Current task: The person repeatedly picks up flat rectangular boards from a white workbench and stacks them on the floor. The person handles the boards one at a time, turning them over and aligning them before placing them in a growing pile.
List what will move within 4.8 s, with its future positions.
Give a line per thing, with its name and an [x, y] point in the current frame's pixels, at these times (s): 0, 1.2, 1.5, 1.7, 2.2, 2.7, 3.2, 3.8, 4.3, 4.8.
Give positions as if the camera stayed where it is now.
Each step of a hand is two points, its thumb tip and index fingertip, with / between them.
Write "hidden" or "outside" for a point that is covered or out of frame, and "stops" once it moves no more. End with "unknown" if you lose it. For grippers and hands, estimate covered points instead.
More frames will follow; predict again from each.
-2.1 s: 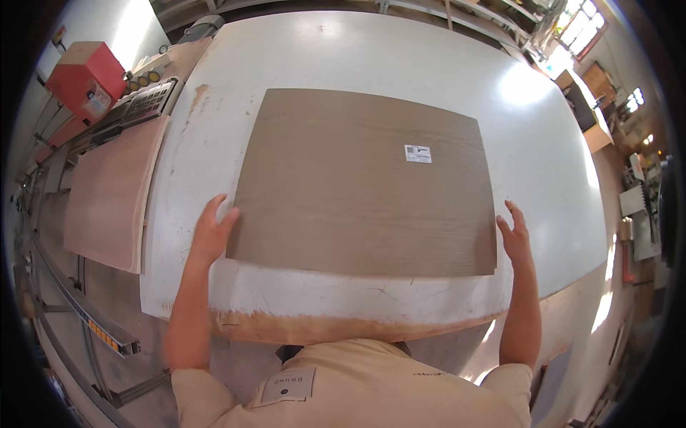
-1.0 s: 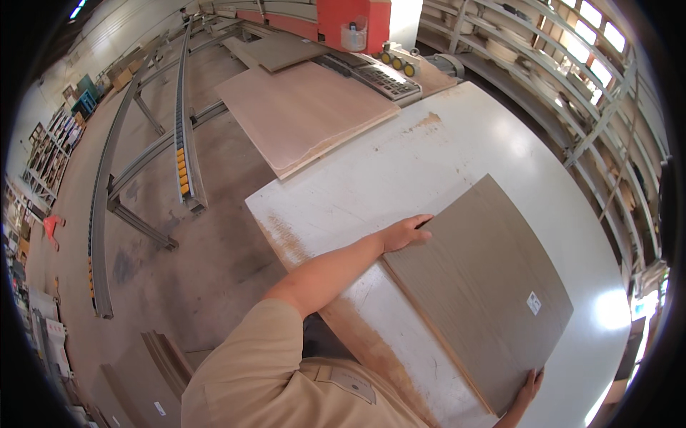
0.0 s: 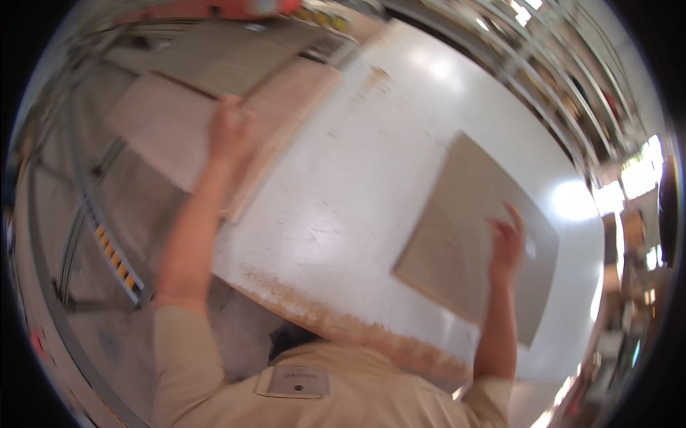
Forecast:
gray-brown woodgrain board with label: [236, 56] [396, 142] [484, 225] [525, 264] [518, 263] [509, 267] [483, 247] [463, 334] [437, 347] [410, 353]
left hand: [249, 114]/[237, 102] [260, 96]/[257, 98] [342, 185]/[334, 177] [407, 249]/[397, 241] [406, 208]/[395, 198] [411, 234]/[398, 224] [399, 241]/[367, 231] [367, 338]/[344, 315] [389, 355]/[363, 334] [337, 414]/[323, 395]
right hand: [495, 231]/[505, 210] [474, 224]/[469, 211] [528, 301]/[527, 283] [540, 326]/[539, 308] [545, 304]/[544, 292] [562, 247]/[566, 236] [541, 213]/[538, 222] [508, 323]/[513, 322] [437, 395]/[437, 380] [499, 250]/[492, 229]

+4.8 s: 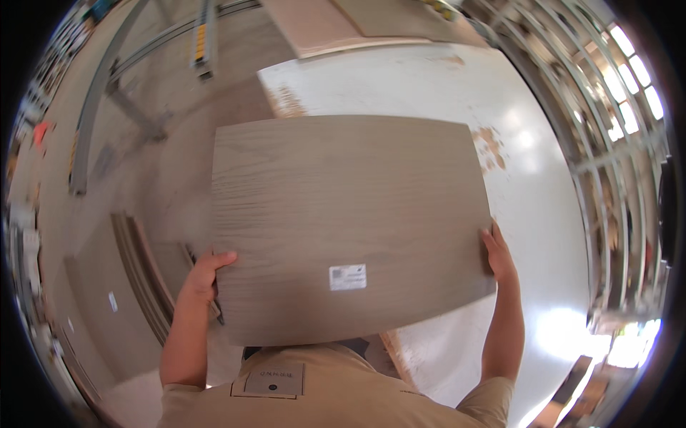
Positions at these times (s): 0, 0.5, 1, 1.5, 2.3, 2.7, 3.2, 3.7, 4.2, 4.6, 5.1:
gray-brown woodgrain board with label: [348, 219] [309, 238] [180, 290] [112, 364] [93, 351] [73, 345] [68, 327] stops
gray-brown woodgrain board with label: hidden hidden hidden hidden hidden hidden [126, 98] [126, 98] [126, 98] [126, 98] [464, 144]
left hand: [234, 252]/[239, 238] [227, 268]/[230, 247] [144, 350]/[143, 331] [142, 423]/[144, 414] [124, 396]/[130, 394] [104, 403]/[113, 394] [103, 386]/[107, 379] [105, 349]/[97, 345] [219, 200]/[193, 139] [243, 218]/[239, 176] [323, 232]/[322, 210]
right hand: [486, 232]/[488, 216] [470, 210]/[452, 207] [335, 191]/[327, 184] [86, 255]/[97, 250] [52, 267]/[54, 256] [54, 295]/[51, 285] [63, 298]/[55, 284] [112, 168]/[99, 174] [227, 112]/[184, 124] [367, 91]/[383, 55] [458, 189]/[475, 177]

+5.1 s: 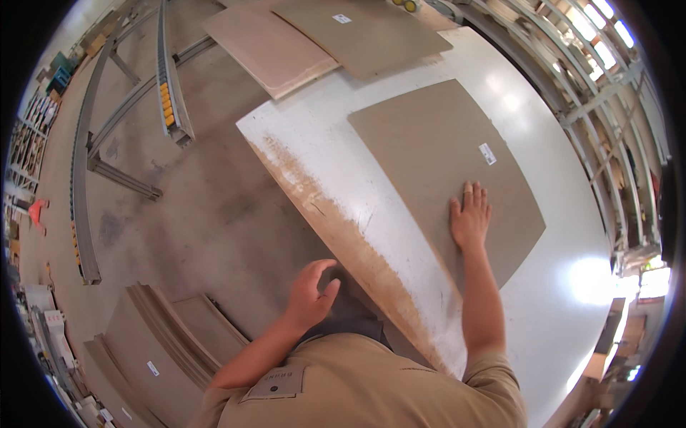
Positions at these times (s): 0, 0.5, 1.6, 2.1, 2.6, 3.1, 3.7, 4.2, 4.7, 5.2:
gray-brown woodgrain board with label: [450, 177] [377, 280] outside outside [143, 419] [128, 407] [138, 388] [134, 390] [133, 383] [109, 392]
left hand: [335, 284]/[329, 263] [330, 353]/[336, 343] outside outside outside [125, 417]/[132, 411] [101, 381]/[103, 371] [102, 382]/[104, 374] [98, 381]/[101, 370] [98, 410]/[96, 406]
right hand: [453, 200]/[468, 182] [339, 262]/[371, 237] [303, 332]/[294, 311] [157, 396]/[150, 375] [143, 397]/[134, 377] [138, 394]/[136, 375] [100, 343]/[107, 336] [104, 337]/[107, 330] [116, 331]/[119, 324] [191, 421]/[191, 407]

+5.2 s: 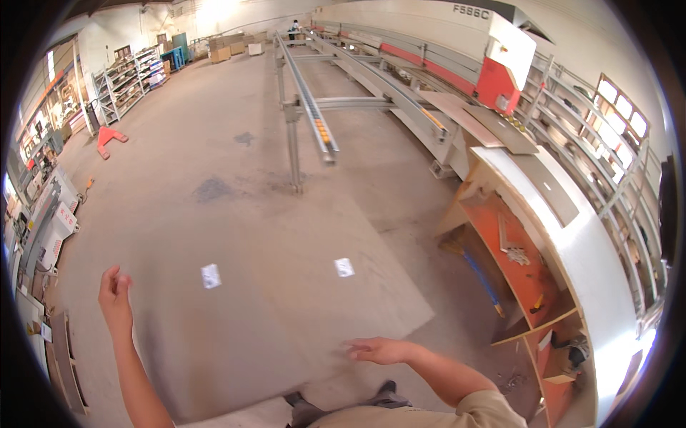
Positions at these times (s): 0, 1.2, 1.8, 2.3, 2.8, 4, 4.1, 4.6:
gray-brown woodgrain board with label: [501, 128] [501, 128] [506, 132] [529, 156] [545, 170] [544, 141] [544, 141] hidden
gray-brown woodgrain board with label: hidden hidden [505, 104] [505, 104] [505, 104] [519, 128] [522, 136] [539, 176]
left hand: [125, 279]/[122, 276] [492, 220]/[486, 209] [470, 169]/[465, 161] [471, 172]/[468, 160] [484, 161]/[483, 152] [513, 169]/[516, 166] [522, 175]/[527, 173] [511, 159]/[511, 153]
right hand: [353, 354]/[345, 343] [534, 213]/[531, 204] [494, 148]/[496, 142] [532, 196]/[531, 188] [555, 232]/[554, 223] [549, 198]/[553, 197] [553, 199]/[558, 199] [573, 240]/[577, 251]

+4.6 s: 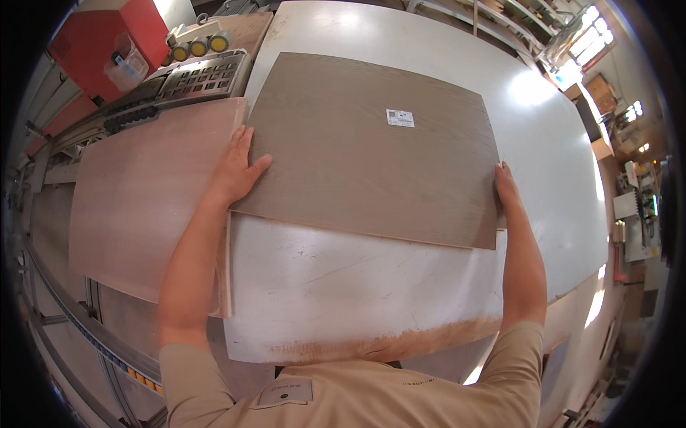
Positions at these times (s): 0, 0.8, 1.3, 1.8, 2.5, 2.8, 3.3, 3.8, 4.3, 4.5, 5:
gray-brown woodgrain board with label: [370, 150] [394, 147] [424, 200] [448, 207] [476, 211] [476, 211] [476, 211] [476, 211] [476, 211] [476, 211] hidden
gray-brown woodgrain board with label: hidden hidden hidden [35, 200] [35, 200] [70, 173] [64, 199] [102, 187] [244, 216] [321, 296] [450, 278]
left hand: [259, 157]/[244, 131] [269, 162]/[262, 137] [326, 222]/[310, 186] [317, 228]/[301, 193] [107, 188]/[100, 189] [120, 176]/[109, 175] [190, 200]/[165, 178] [205, 207]/[197, 180] [133, 178]/[137, 179] [153, 197]/[162, 194] [293, 264]/[289, 237]
right hand: [495, 164]/[503, 162] [482, 138]/[493, 143] [520, 204]/[530, 204] [507, 206]/[523, 187] [281, 178]/[288, 143] [288, 177]/[296, 141] [222, 156]/[246, 140] [255, 157]/[267, 153] [399, 226]/[415, 202] [456, 271]/[470, 243] [543, 293]/[546, 282]

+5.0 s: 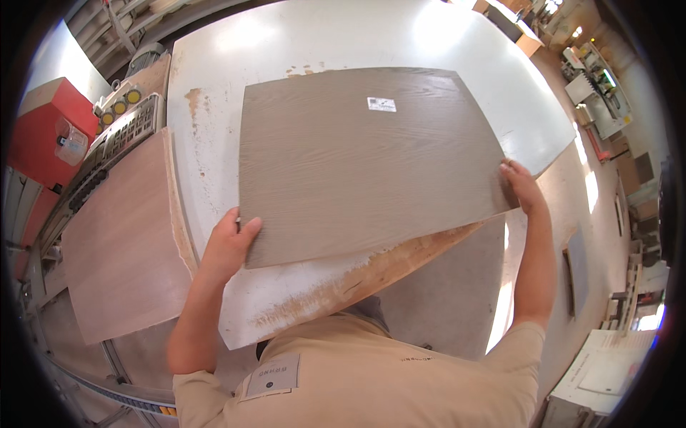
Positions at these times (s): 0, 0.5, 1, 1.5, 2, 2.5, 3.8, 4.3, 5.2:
gray-brown woodgrain board with label: [370, 160] [386, 147] [391, 136] [387, 144] [398, 142] [353, 128] [353, 128] hidden hidden
gray-brown woodgrain board with label: hidden hidden hidden hidden [67, 225] [79, 216] [165, 187] [364, 149] [379, 151]
left hand: [250, 218]/[244, 203] [263, 177]/[263, 167] [264, 166]/[262, 153] [293, 158]/[278, 145] [206, 198]/[184, 189] [125, 232]/[112, 228] [119, 225]/[130, 233] [248, 226]/[242, 223] [270, 231]/[255, 224]
right hand: [503, 164]/[504, 157] [501, 150]/[499, 149] [487, 125]/[483, 127] [483, 118]/[484, 124] [482, 109]/[490, 93] [198, 173]/[199, 151] [348, 166]/[345, 151] [507, 178]/[503, 161] [407, 53]/[409, 59]

